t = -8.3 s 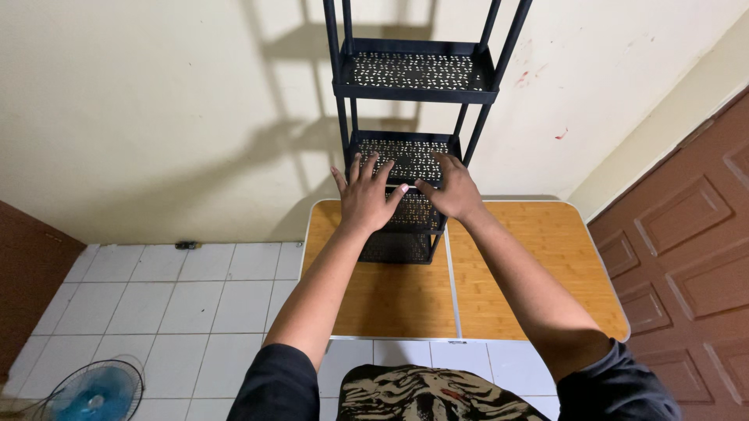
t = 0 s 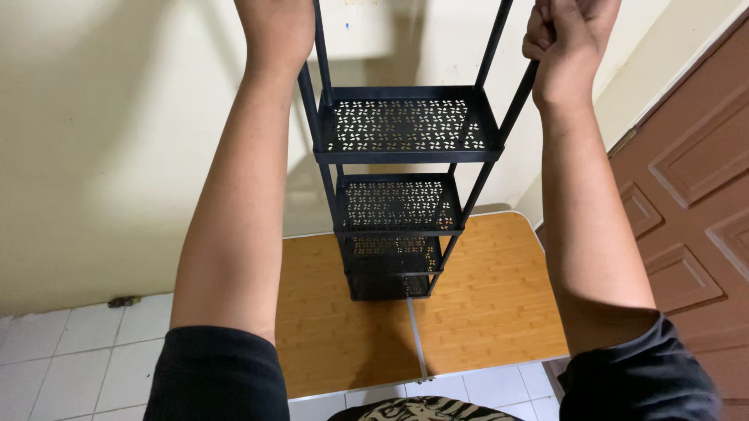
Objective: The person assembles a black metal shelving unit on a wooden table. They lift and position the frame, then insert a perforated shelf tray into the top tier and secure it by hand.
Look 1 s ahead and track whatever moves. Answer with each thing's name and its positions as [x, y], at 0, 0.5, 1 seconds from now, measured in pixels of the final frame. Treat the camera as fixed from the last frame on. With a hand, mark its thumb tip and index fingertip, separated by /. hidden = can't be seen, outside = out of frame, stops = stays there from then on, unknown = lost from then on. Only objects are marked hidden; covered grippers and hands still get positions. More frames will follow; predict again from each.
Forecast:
right hand: outside outside/[563, 21] outside/[555, 10]

